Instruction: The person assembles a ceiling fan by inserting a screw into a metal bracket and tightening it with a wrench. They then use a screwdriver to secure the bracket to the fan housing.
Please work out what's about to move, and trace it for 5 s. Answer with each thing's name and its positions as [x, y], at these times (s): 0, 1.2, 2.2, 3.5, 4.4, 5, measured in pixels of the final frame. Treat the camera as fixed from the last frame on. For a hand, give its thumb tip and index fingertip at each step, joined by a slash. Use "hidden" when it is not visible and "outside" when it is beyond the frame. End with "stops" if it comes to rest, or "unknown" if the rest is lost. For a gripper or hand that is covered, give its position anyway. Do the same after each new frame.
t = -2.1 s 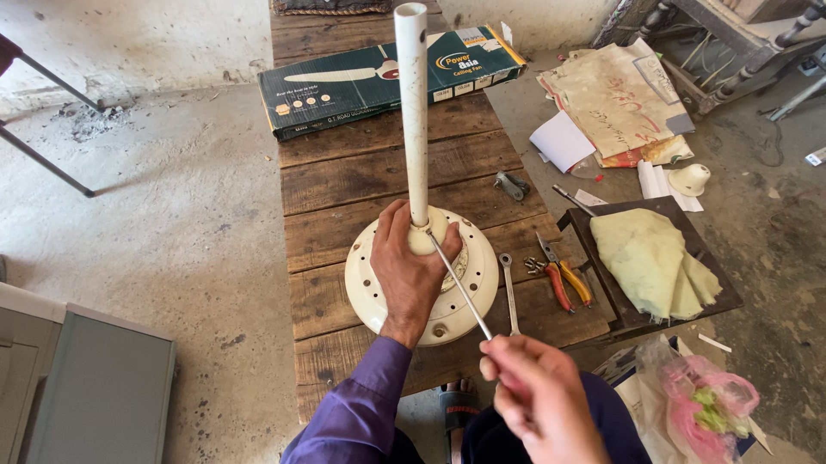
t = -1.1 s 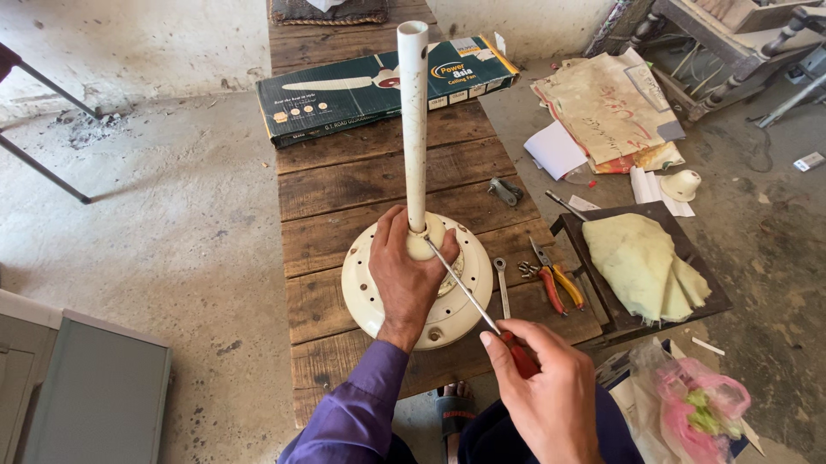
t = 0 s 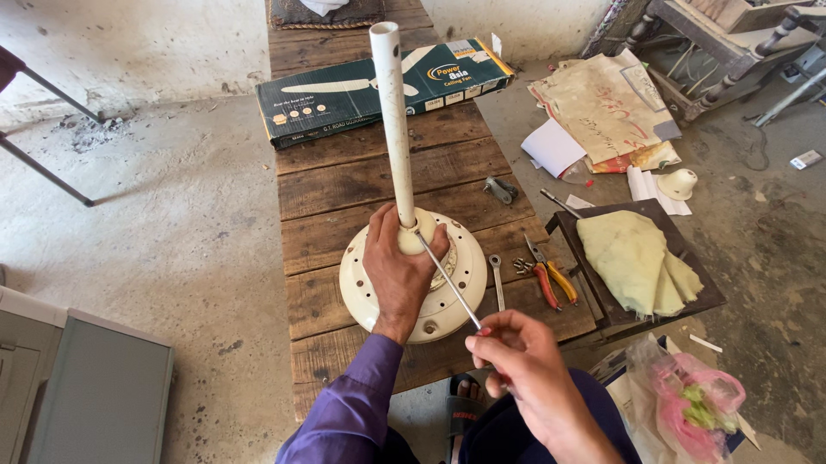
red-handled screwdriver: [472, 318] [583, 284] [692, 258] stops
grey metal shackle bracket with bolt: [498, 189] [498, 189] [498, 189] [498, 189] [503, 194] [507, 170]
left hand: [442, 229]/[407, 211] [441, 238]/[409, 213] [424, 234]/[423, 219] [419, 241]/[383, 201] [505, 325]/[520, 289] [489, 266]/[459, 211]
right hand: [470, 339]/[477, 334] [584, 277]/[568, 281] [687, 273]/[691, 262] [576, 196]/[582, 185] [500, 210]/[511, 192] [520, 195]/[504, 177]

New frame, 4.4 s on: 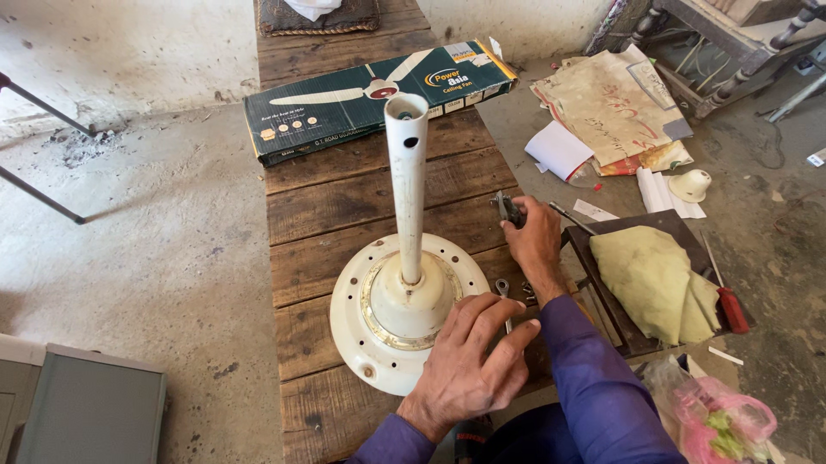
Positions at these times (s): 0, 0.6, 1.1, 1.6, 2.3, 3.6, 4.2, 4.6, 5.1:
grey metal shackle bracket with bolt: [510, 210] [528, 205] [509, 245] [502, 249] [504, 255] [515, 265] [501, 259] [493, 255] [495, 254]
left hand: [517, 360]/[532, 323] [498, 296]/[464, 238] [507, 260]/[483, 229] [492, 266]/[455, 221] [507, 265]/[482, 242] [477, 238]/[501, 248] [483, 243]/[488, 248] [482, 246]/[486, 245] [497, 251]/[481, 233]
right hand: [506, 221]/[517, 202] [529, 216]/[512, 195] [509, 251]/[486, 232] [514, 237]/[501, 231] [498, 251]/[492, 235] [499, 239]/[496, 236] [502, 229]/[496, 228] [499, 251]/[493, 253] [502, 236]/[496, 242]

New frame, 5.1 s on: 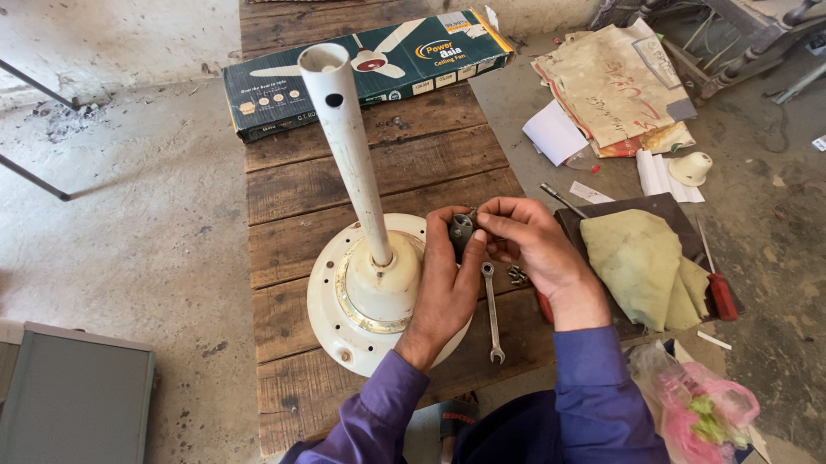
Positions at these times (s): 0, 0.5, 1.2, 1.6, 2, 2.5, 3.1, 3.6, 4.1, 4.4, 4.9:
grey metal shackle bracket with bolt: [461, 235] [463, 230] [470, 234] [468, 239] [474, 249] stops
left hand: [478, 233]/[464, 213] [478, 232]/[465, 211] [477, 231]/[486, 227] [484, 234]/[480, 233] [496, 242]/[490, 246] [467, 230]/[484, 237] [450, 225]/[480, 231] [450, 226]/[470, 210] [455, 226]/[467, 208] stops
right hand: [486, 218]/[480, 224] [481, 214]/[476, 219] [505, 204]/[482, 210] [489, 220]/[486, 217] [502, 205]/[498, 207] [493, 239]/[498, 234] [491, 225]/[497, 222] [476, 230]/[476, 229] [474, 237]/[471, 226] stops

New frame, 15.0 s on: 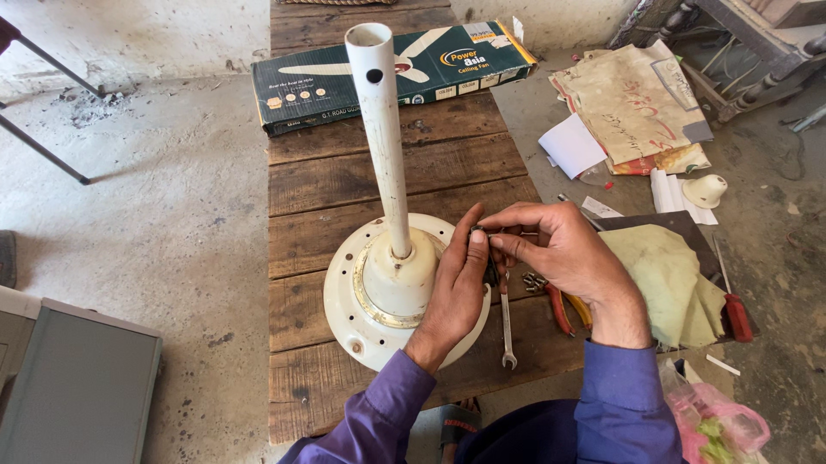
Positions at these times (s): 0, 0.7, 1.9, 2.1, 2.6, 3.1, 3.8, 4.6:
grey metal shackle bracket with bolt: [489, 256] [477, 243] [383, 266] [382, 263] [379, 262] [383, 264] [405, 270] [459, 274]
left hand: [477, 232]/[482, 206] [491, 234]/[477, 210] [367, 234]/[396, 278] [366, 231]/[398, 273] [359, 231]/[393, 270] [365, 232]/[398, 274] [383, 236]/[422, 278] [442, 242]/[477, 283]
right hand: [492, 243]/[481, 227] [494, 235]/[488, 223] [412, 262]/[413, 238] [415, 254]/[413, 235] [415, 259]/[417, 233] [421, 258]/[425, 248] [439, 260]/[439, 240] [514, 202]/[511, 199]

